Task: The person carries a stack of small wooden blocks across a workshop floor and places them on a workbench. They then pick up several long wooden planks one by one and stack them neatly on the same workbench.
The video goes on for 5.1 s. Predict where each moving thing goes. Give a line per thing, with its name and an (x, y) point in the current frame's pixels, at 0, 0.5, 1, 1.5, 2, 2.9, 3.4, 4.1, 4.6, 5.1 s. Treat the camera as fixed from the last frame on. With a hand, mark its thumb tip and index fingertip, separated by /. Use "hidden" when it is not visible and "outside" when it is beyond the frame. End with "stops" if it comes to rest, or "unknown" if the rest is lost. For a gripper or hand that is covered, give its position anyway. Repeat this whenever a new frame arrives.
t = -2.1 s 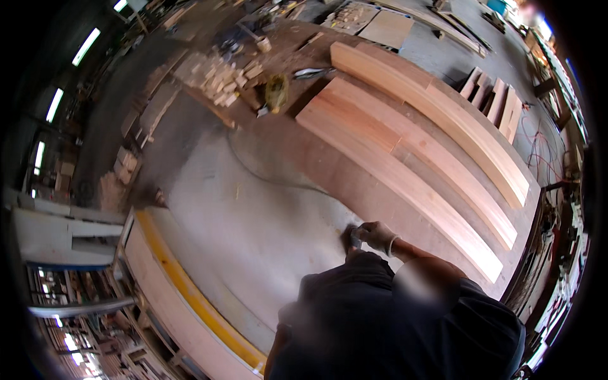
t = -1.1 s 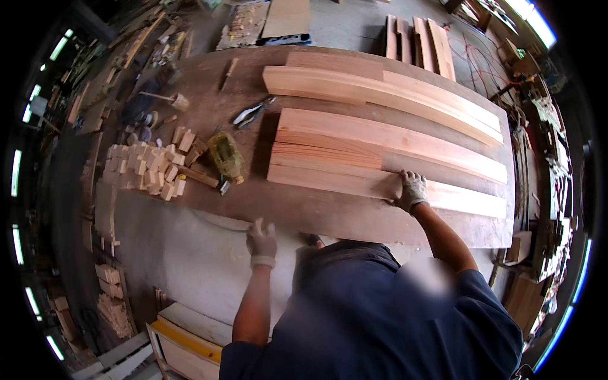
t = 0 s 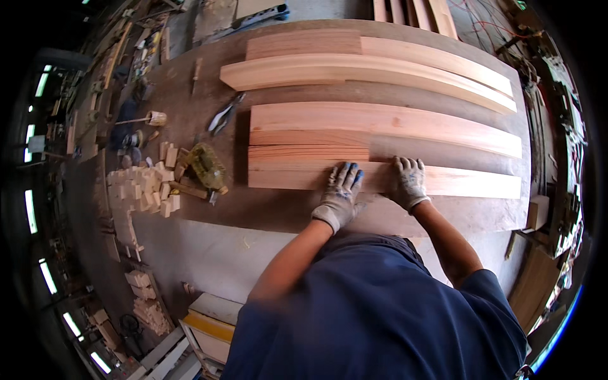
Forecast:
long wooden plank with side block: (378, 178) (376, 175) (378, 195) (380, 197) (389, 182) (382, 199) (381, 197) (382, 177) stops
left hand: (363, 204)/(358, 171) (273, 172)/(245, 164) (275, 194)/(259, 195) (255, 166)/(258, 181) (262, 152)/(262, 152) (331, 226)/(308, 193) (351, 235)/(349, 205) (327, 202)/(314, 176) (352, 204)/(339, 172) (346, 209)/(334, 177)
right hand: (384, 193)/(397, 157) (381, 195)/(383, 157) (388, 214)/(388, 175) (396, 206)/(393, 181) (410, 187)/(409, 174) (401, 214)/(403, 175) (398, 213)/(404, 176) (404, 193)/(405, 159) (403, 190)/(402, 159) (390, 185)/(395, 151)

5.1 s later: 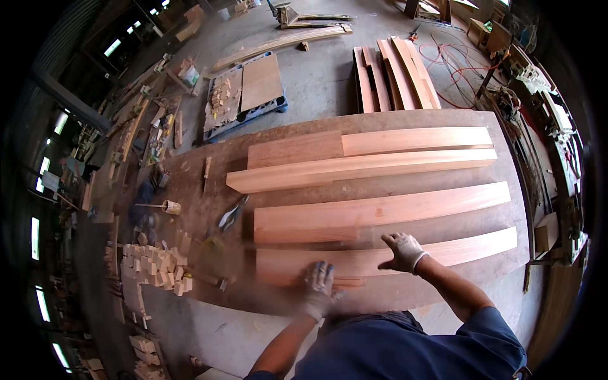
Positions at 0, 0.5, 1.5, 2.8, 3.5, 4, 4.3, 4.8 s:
long wooden plank with side block: (372, 262) (367, 265) (367, 265) (367, 265) (367, 265) (367, 265) (391, 268) (386, 280)
long pale wooden plank: (350, 168) (353, 169) (377, 196) stops
short wide reddish board: (295, 149) (295, 149) (295, 149) (310, 214) (301, 266) (304, 266) (311, 264) (322, 289)
left hand: (343, 293)/(331, 267) (325, 258)/(302, 240) (327, 258)/(304, 241) (328, 253)/(308, 240) (259, 272)/(251, 269) (261, 265)/(264, 266) (261, 264)/(260, 263) (266, 293)/(271, 292)
right hand: (381, 268)/(385, 237) (347, 180)/(347, 159) (386, 209)/(386, 190) (371, 242)/(353, 191) (342, 283)/(328, 249) (342, 286)/(328, 251) (363, 285)/(363, 236) (397, 287)/(396, 258)

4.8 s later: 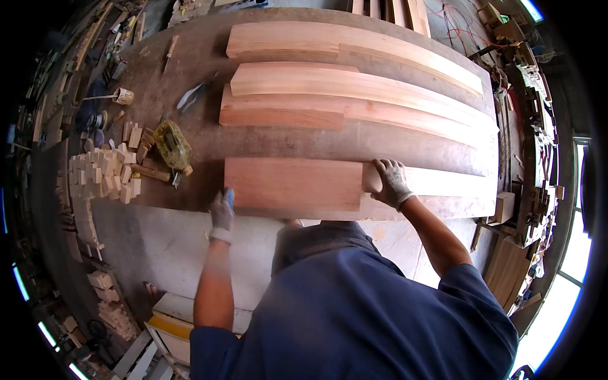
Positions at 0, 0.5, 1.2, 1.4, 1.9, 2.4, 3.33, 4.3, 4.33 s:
long wooden plank with side block: (372, 178) (379, 199) (386, 184) (388, 177) (385, 175) (388, 173) (388, 168) (386, 176) (386, 176)
short wide reddish board: (293, 184) (305, 209) (304, 172) (305, 165) (304, 164) (304, 167) (305, 167) (331, 162) (332, 161)
left hand: (226, 190)/(231, 190) (243, 219)/(241, 211) (240, 175)/(243, 183) (250, 183)/(229, 176) (302, 181)/(301, 141) (313, 177)/(316, 147) (315, 184)/(317, 150) (356, 196)/(361, 145) (359, 192)/(362, 145)
right hand: (373, 193)/(375, 160) (376, 214)/(373, 182) (321, 185)/(316, 160) (321, 183)/(315, 153) (322, 192)/(315, 145) (343, 187)/(337, 150) (341, 186)/(335, 152) (403, 196)/(422, 175) (403, 195)/(422, 172)

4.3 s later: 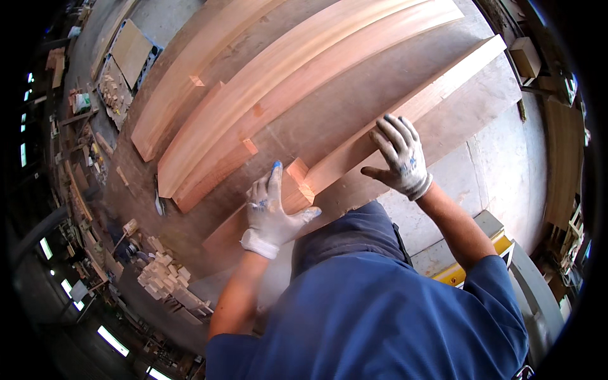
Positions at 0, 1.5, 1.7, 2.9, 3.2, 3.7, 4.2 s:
left hand: (310, 207)/(276, 164) (301, 226)/(264, 176) (292, 218)/(264, 177) (290, 218)/(267, 178) (295, 228)/(271, 175) (294, 224)/(275, 176) (294, 223)/(275, 176)
right hand: (372, 169)/(374, 132) (376, 163)/(368, 121) stops

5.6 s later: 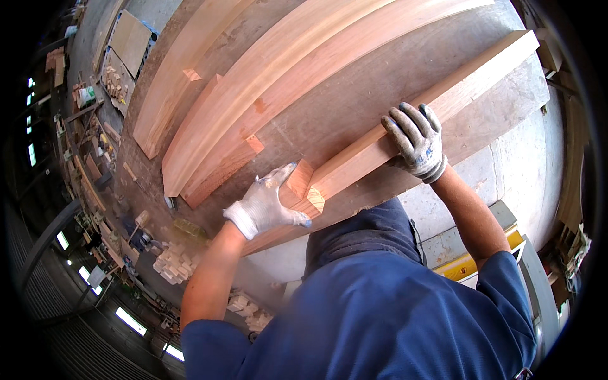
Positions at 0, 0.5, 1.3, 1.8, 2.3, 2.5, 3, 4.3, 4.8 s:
long wooden plank with side block: (338, 171) (337, 173) (338, 171) (340, 164) (343, 162) (333, 172) (319, 169) (334, 161) (334, 161)
short wide reddish board: (268, 198) (267, 198) (271, 199) (257, 207) (256, 206) (260, 207) (252, 208) (276, 197) (290, 213)
left hand: (307, 223)/(289, 165) (305, 224)/(289, 164) (309, 218)/(290, 162) (283, 226)/(249, 192) (286, 218)/(252, 187) (270, 228)/(233, 202) (247, 232)/(215, 210) (244, 221)/(240, 215) (254, 235)/(255, 231)
right hand: (397, 163)/(385, 118) (395, 162)/(385, 117) (390, 157)/(388, 114) (386, 147)/(387, 109) (337, 195)/(309, 149) (311, 202)/(271, 172) (307, 190)/(275, 163) (329, 177)/(339, 168) (350, 203)/(360, 195)

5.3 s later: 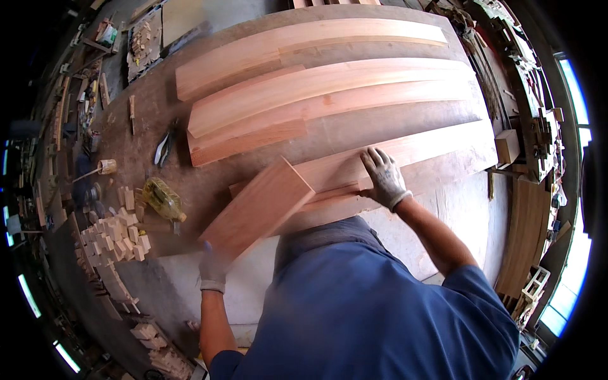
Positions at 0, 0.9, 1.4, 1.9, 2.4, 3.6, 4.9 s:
long wooden plank with side block: (357, 169) (364, 138) (355, 140) stops
short wide reddish board: (257, 208) (283, 224) (291, 200) (291, 175) (300, 173) (311, 170) (316, 167)
left hand: (210, 241)/(220, 237) (223, 251)/(226, 240) (233, 204)/(233, 208) (209, 201)/(217, 203) (316, 181)/(315, 133) (326, 178)/(331, 128) (323, 178)/(327, 127)
right hand: (360, 191)/(364, 154) (366, 145)/(358, 128) (367, 176)/(369, 176) (348, 171)/(343, 168) (337, 183)/(346, 163) (373, 189)/(377, 173) (375, 189)/(376, 176)

